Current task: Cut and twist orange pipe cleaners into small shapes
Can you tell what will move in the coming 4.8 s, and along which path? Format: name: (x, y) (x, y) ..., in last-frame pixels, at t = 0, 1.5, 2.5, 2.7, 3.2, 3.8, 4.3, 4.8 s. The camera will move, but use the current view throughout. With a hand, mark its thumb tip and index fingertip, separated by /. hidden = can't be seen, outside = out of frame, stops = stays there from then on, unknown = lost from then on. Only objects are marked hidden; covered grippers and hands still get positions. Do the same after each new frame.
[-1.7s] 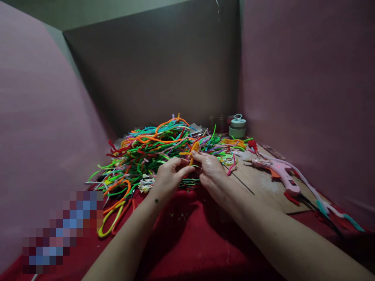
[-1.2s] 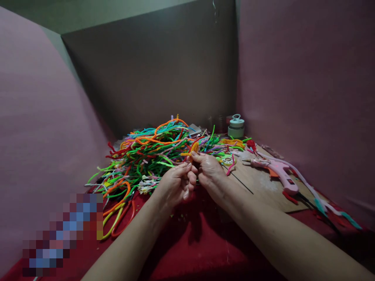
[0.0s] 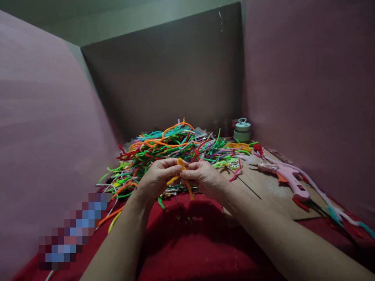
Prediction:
short folded orange pipe cleaner: (182, 171) (188, 174) (191, 165) (192, 164) (192, 159) (190, 162) (196, 164) (189, 164)
left hand: (183, 167)/(187, 165) (186, 164)/(186, 169) (188, 169)/(186, 176) (183, 172)/(184, 178) (195, 169)/(192, 169) (191, 166)/(191, 163) (193, 170)/(196, 171) (188, 169)/(188, 172)
right hand: (180, 173)/(180, 175) (183, 175)/(188, 178) (187, 164)/(191, 169) (189, 165)/(192, 170) (191, 163)/(193, 163) (190, 164)/(194, 167) (190, 162)/(194, 167) (187, 162)/(189, 166)

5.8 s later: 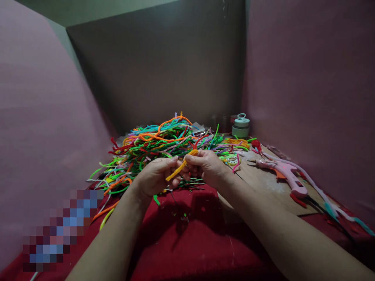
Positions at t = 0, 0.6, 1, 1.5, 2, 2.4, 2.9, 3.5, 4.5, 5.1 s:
short folded orange pipe cleaner: (183, 165) (195, 160) (187, 161) (195, 156) (227, 128) (222, 134) (209, 139) (237, 126) (237, 135) (240, 137)
left hand: (179, 157)/(186, 171) (189, 165)/(187, 171) (183, 161)/(189, 171) (180, 167)/(184, 166) (217, 133)/(215, 137) (216, 143)/(212, 147) (206, 145)/(198, 154) (233, 128)/(230, 131) (231, 135)/(231, 137) (235, 139)/(233, 141)

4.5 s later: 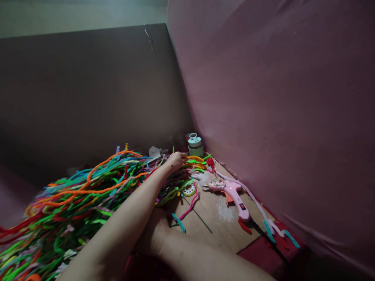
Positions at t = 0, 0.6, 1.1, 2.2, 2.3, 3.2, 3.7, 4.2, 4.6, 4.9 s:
short folded orange pipe cleaner: (192, 158) (196, 160) (194, 166) stops
long orange pipe cleaner: hidden hidden hidden hidden hidden (83, 217) (84, 136) (116, 205) (103, 232) (101, 229)
left hand: (187, 159)/(189, 160) (193, 163)/(192, 164) (184, 161)/(186, 154) (35, 243)/(45, 232) (51, 239)/(64, 222) (75, 238)/(91, 223) (84, 234)/(92, 219) (96, 239)/(81, 215) (83, 242)/(105, 236) (86, 232)/(103, 229)
right hand: (134, 241)/(125, 234) (131, 236)/(125, 225) (127, 251)/(122, 244) (121, 243)/(121, 252) (120, 242)/(120, 253) (90, 214)/(95, 213) (81, 138)/(84, 138) (115, 202)/(117, 202) (131, 206)/(129, 208) (139, 198)/(140, 196)

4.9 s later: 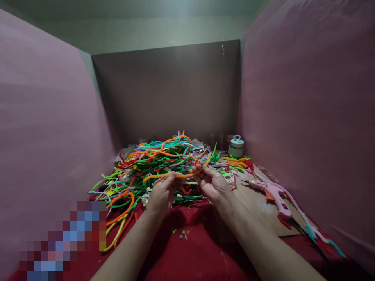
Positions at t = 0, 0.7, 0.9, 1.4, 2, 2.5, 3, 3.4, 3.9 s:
long orange pipe cleaner: (182, 176) (180, 183) (182, 186) (188, 191) (201, 220) (202, 205) (190, 220) (177, 215) (176, 213)
left hand: (176, 173)/(182, 176) (175, 175)/(180, 181) (175, 175)/(179, 179) (166, 170)/(173, 176) (180, 181)/(182, 182) (180, 181)/(181, 184) (182, 182)/(182, 185) (188, 188)/(189, 183) (190, 189)/(194, 183)
right hand: (203, 166)/(205, 164) (194, 174)/(193, 172) (194, 173)/(192, 172) (195, 174)/(194, 174) (186, 185)/(181, 193) (184, 191)/(182, 192) (182, 188)/(182, 195) (188, 183)/(185, 186) (191, 185)/(188, 188)

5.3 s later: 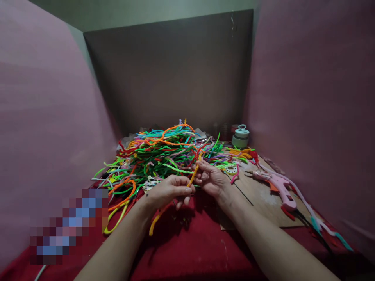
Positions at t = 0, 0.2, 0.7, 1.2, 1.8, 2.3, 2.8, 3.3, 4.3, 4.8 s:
long orange pipe cleaner: (186, 187) (188, 185) (189, 180) (192, 182) (190, 183) (188, 184) (187, 176) (192, 186) (190, 174) (189, 175)
left hand: (193, 190)/(194, 194) (192, 186)/(194, 192) (188, 179)/(188, 186) (191, 187)/(188, 192) (192, 178)/(195, 181) (191, 176)/(192, 182) (187, 173)/(187, 178) (193, 205)/(196, 207) (191, 180)/(191, 184) (190, 179)/(190, 187)
right hand: (197, 164)/(199, 164) (200, 161)/(203, 161) (205, 157)/(208, 159) (207, 156)/(211, 158) (199, 159)/(202, 162) (197, 164)/(199, 164) (190, 171)/(193, 171) (196, 171)/(195, 165) (196, 165)/(197, 163) (199, 163)/(199, 161)

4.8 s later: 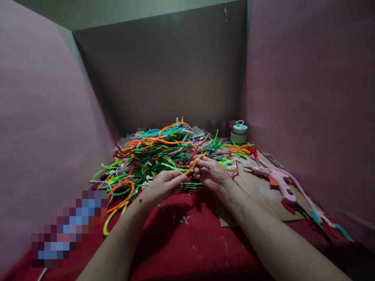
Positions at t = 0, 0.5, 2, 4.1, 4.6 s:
long orange pipe cleaner: (187, 173) (186, 176) (184, 170) (181, 217) (173, 215)
scissors with red and yellow handles: (120, 212) (120, 212) hidden hidden (120, 240)
left hand: (188, 177)/(188, 185) (184, 179)/(183, 187) (177, 176)/(178, 183) unknown
right hand: (196, 161)/(196, 159) (195, 161)/(197, 159) (211, 149)/(209, 151) (188, 175)/(185, 174) (187, 175)/(184, 173)

